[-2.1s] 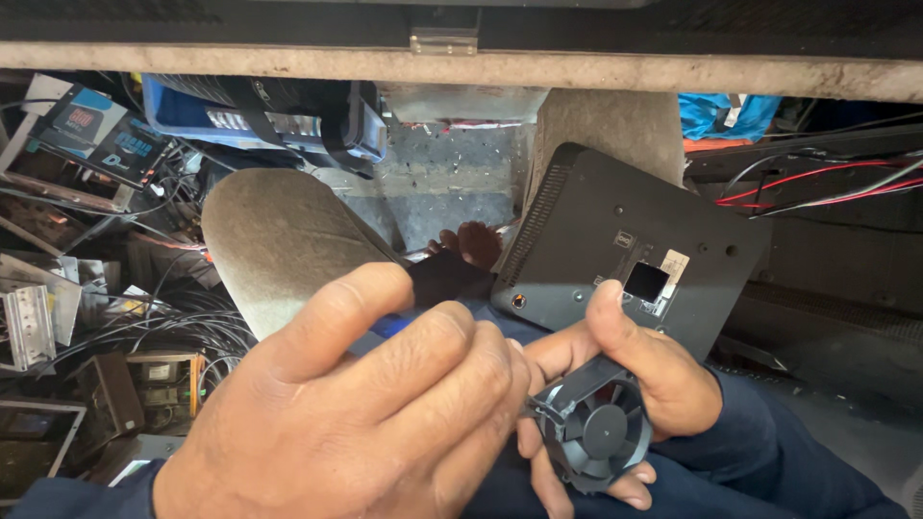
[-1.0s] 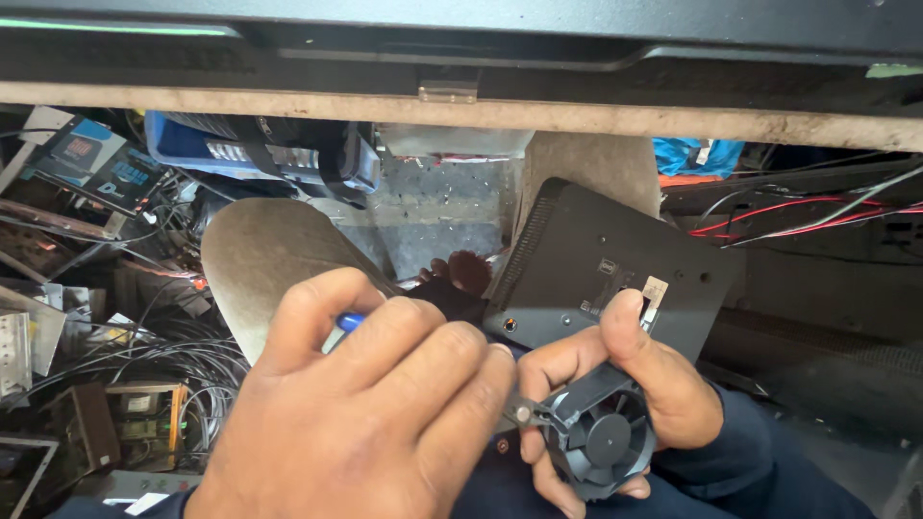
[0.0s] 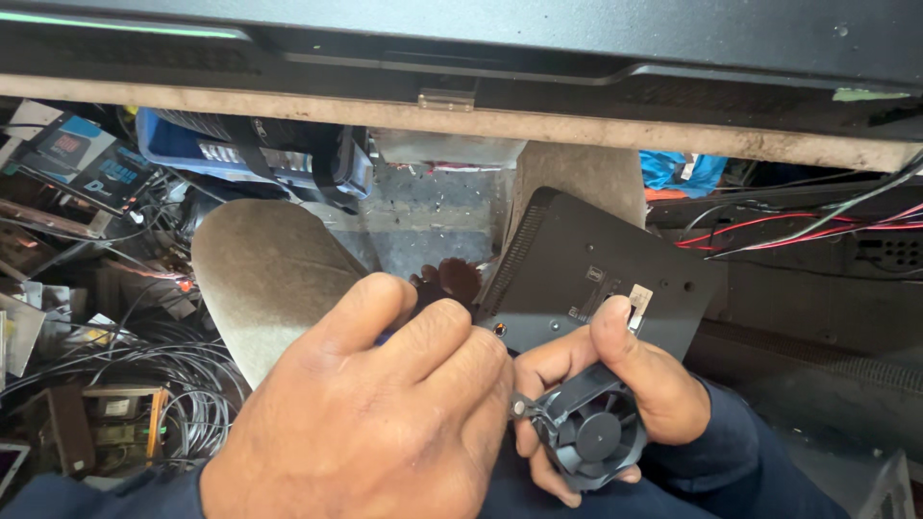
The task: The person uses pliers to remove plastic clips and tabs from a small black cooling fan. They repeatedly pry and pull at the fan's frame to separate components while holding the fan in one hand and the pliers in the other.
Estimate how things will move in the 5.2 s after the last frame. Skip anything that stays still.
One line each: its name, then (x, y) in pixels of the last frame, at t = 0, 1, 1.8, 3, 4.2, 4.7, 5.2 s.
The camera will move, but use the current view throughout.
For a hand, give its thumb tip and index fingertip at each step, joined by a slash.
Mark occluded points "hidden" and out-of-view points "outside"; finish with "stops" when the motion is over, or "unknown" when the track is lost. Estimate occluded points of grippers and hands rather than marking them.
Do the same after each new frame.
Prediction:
small black cooling fan: (590, 428) (586, 375) (551, 331) (465, 276) (456, 320) (462, 332) (469, 333)
blue-handled cutting pliers: (461, 382) (451, 349) (347, 350) (326, 325) (370, 340) (373, 348) (382, 343)
left hand: (474, 419)/(463, 391) (467, 318)/(460, 288) (442, 332)/(400, 320) (391, 296)/(367, 290) (419, 326)/(433, 285) (422, 333)/(444, 289) (424, 328)/(444, 303)
right hand: (628, 294)/(530, 446) (692, 261)/(534, 376) (571, 456)/(551, 218) (633, 338)/(622, 319) (556, 364)/(550, 352) (559, 376)/(557, 369) (560, 364)/(549, 359)

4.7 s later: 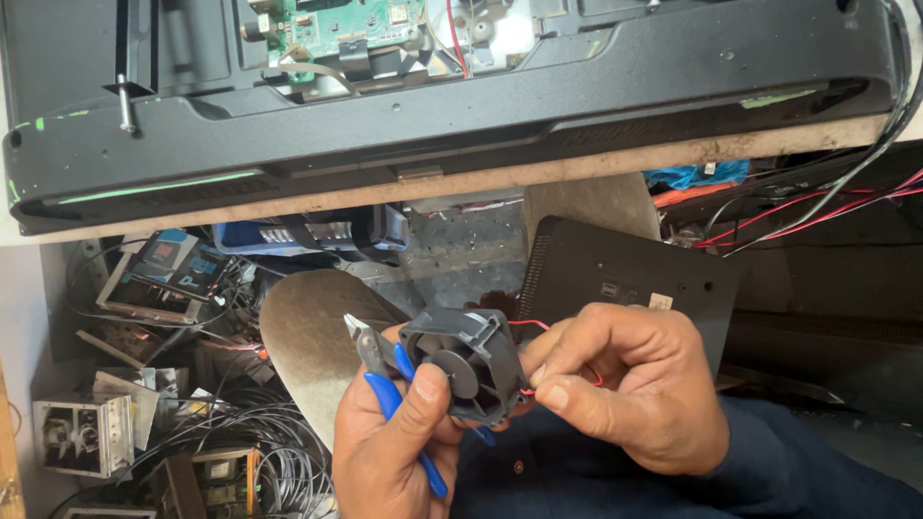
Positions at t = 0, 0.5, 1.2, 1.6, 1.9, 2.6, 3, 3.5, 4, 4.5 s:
small black cooling fan: (461, 363) (466, 363) (526, 369) (560, 345) (580, 363) (586, 342) (582, 345) (574, 343) (564, 339) (562, 338)
blue-handled cutting pliers: (389, 386) (397, 381) (434, 407) (445, 392) (487, 396) (499, 381) (498, 379) (491, 372) (485, 367) (479, 370)
left hand: (424, 369)/(447, 328) (426, 364)/(450, 340) (521, 398)/(479, 360) (497, 399)/(454, 312) (541, 427)/(494, 338) (545, 406)/(495, 324) (540, 398)/(496, 342) (535, 392)/(479, 358) (525, 388)/(481, 354) (519, 396)/(477, 334)
right hand: (552, 391)/(550, 385) (543, 380)/(537, 377) (618, 392)/(522, 295) (586, 318)/(511, 296) (584, 341)/(534, 325) (561, 363)/(535, 318) (556, 364)/(533, 320) (546, 361)/(526, 320) (536, 355)/(518, 316) (537, 356)/(518, 317)

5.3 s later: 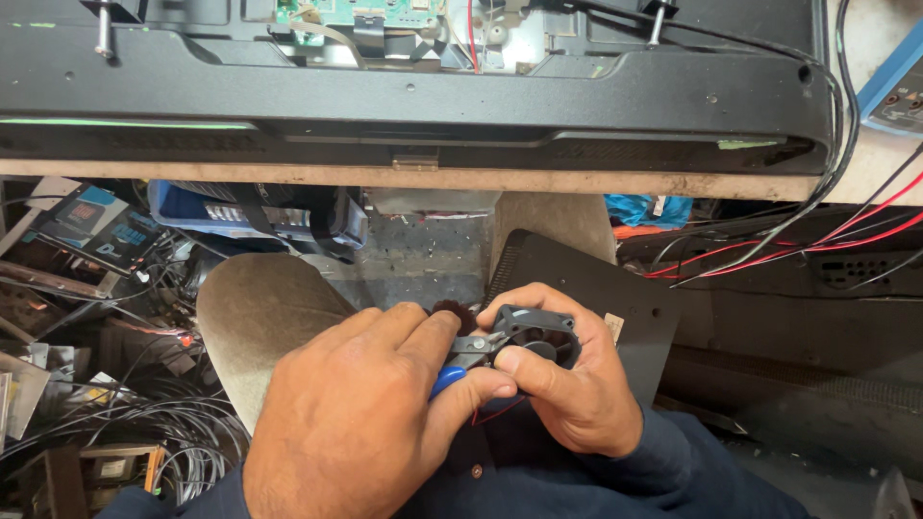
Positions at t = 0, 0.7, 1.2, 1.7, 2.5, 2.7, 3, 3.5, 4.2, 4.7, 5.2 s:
small black cooling fan: (535, 342) (521, 346) (520, 354) (522, 332) (504, 330) (511, 333) (530, 333) (531, 344) (526, 354) (531, 356) (538, 347)
blue-handled cutting pliers: (460, 360) (442, 363) (450, 358) (396, 345) (367, 396) (438, 409) (464, 502) (494, 429) (495, 433) (502, 432) (503, 423)
left hand: (495, 386)/(457, 328) (467, 388)/(437, 340) (465, 393)/(445, 319) (417, 370)/(417, 315) (411, 394)/(401, 355) (439, 455)/(447, 394) outside/(525, 504) (479, 453)/(475, 415) (489, 462)/(451, 448) (493, 456)/(457, 442) (494, 447)/(455, 433)
right hand: (511, 360)/(492, 319) (493, 359)/(477, 324) (497, 363)/(476, 334) (588, 312)/(497, 286) (507, 391)/(539, 283) (492, 398)/(511, 265) (503, 398)/(543, 296) (511, 397)/(544, 292) (515, 423)/(529, 290) (526, 434)/(536, 296) (512, 406)/(549, 284)

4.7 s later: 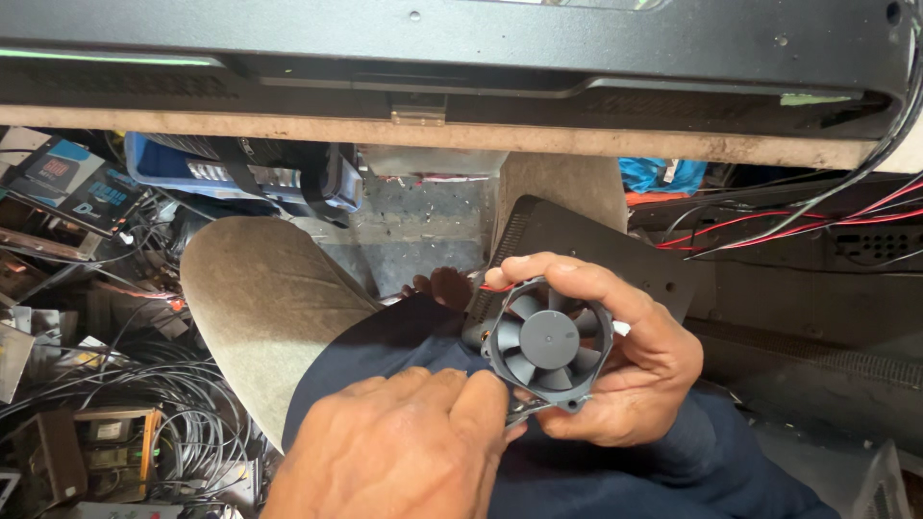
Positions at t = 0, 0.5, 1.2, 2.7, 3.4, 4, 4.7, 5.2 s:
small black cooling fan: (549, 342) (556, 331) (559, 327) (577, 322) (572, 327) (608, 284) (602, 317) (604, 314)
blue-handled cutting pliers: (511, 418) (513, 409) (521, 402) (527, 399) (519, 403) (487, 402) (510, 395) (512, 388)
left hand: (501, 443)/(463, 429) (502, 434)/(461, 421) (481, 423)/(462, 418) (484, 414)/(469, 408) (476, 419)/(462, 408) (496, 444)/(487, 379) (518, 431)/(508, 360) (529, 419)/(488, 391)
right hand: (541, 427)/(557, 274) (524, 394)/(573, 261) (541, 409)/(572, 264) (540, 385)/(603, 251) (536, 389)/(601, 255) (550, 397)/(639, 226) (533, 383)/(639, 294) (534, 377)/(647, 282)

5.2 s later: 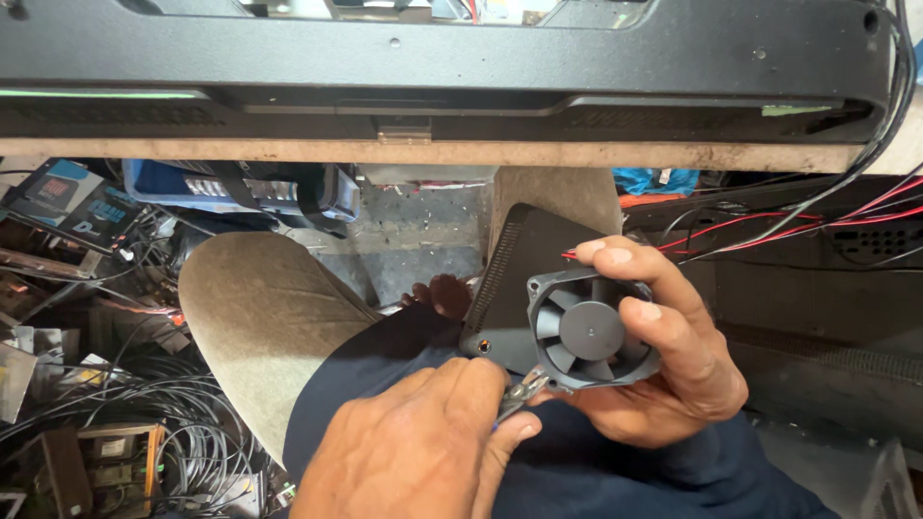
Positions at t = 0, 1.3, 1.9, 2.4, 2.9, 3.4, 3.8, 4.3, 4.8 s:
small black cooling fan: (593, 330) (527, 330) (553, 329) (558, 341) (557, 344) (555, 343) (554, 343) (544, 320) (541, 336)
blue-handled cutting pliers: (508, 402) (409, 358) (434, 416) (456, 390) (464, 384) (457, 383) (460, 385) (456, 372) (477, 410)
left hand: (525, 433)/(483, 406) (480, 378)/(466, 330) (455, 440)/(471, 387) (462, 422)/(449, 333) (472, 418)/(452, 328) (460, 416)/(448, 340) (470, 413)/(456, 365) (467, 409)/(432, 296) (498, 425)/(491, 370)
right hand: (527, 392)/(632, 301) (506, 395)/(534, 284) (517, 374)/(570, 264) (496, 366)/(589, 294) (502, 361)/(557, 294) (508, 361)/(531, 283) (505, 360)/(533, 288) (516, 351)/(575, 298) (520, 358)/(532, 298)

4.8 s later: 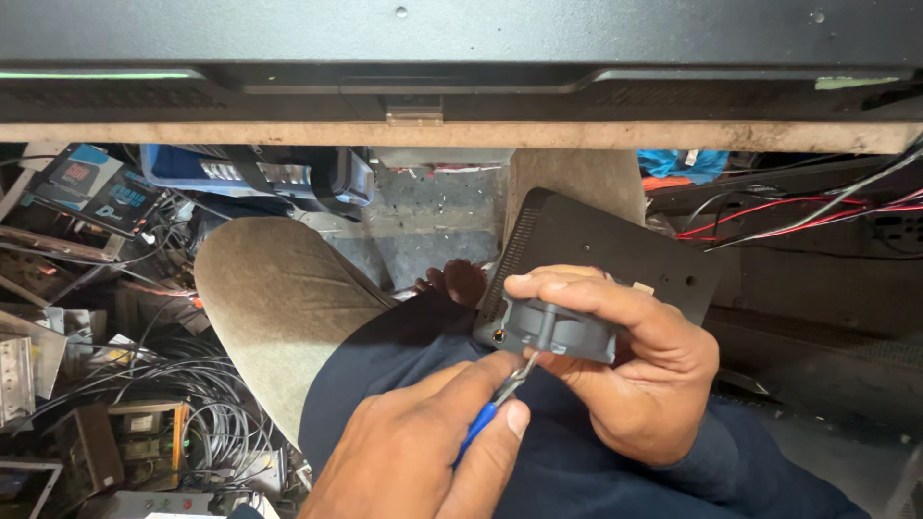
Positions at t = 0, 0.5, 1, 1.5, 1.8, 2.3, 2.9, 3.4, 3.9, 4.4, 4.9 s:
blue-handled cutting pliers: (490, 405) (496, 401) (489, 401) (495, 374) (494, 372) (448, 365) (474, 371) (488, 369) (485, 359) (469, 356) (482, 347)
left hand: (512, 421)/(505, 363) (518, 415)/(511, 411) (514, 418)/(508, 376) (507, 396)/(464, 350) (513, 391)/(463, 388) (492, 355)/(483, 317) (474, 416)/(442, 308) (473, 402)/(435, 299) (473, 378)/(436, 322) (472, 394)/(445, 278) (486, 389)/(452, 270)
right hand: (536, 352)/(549, 290) (537, 355)/(545, 307) (533, 360)/(552, 303) (539, 348)/(553, 289) (523, 351)/(549, 285) (519, 369)/(518, 309) (521, 354)/(521, 284) (529, 359)/(538, 287) (527, 351)/(538, 284) (525, 334)/(526, 270) (524, 351)/(532, 275)

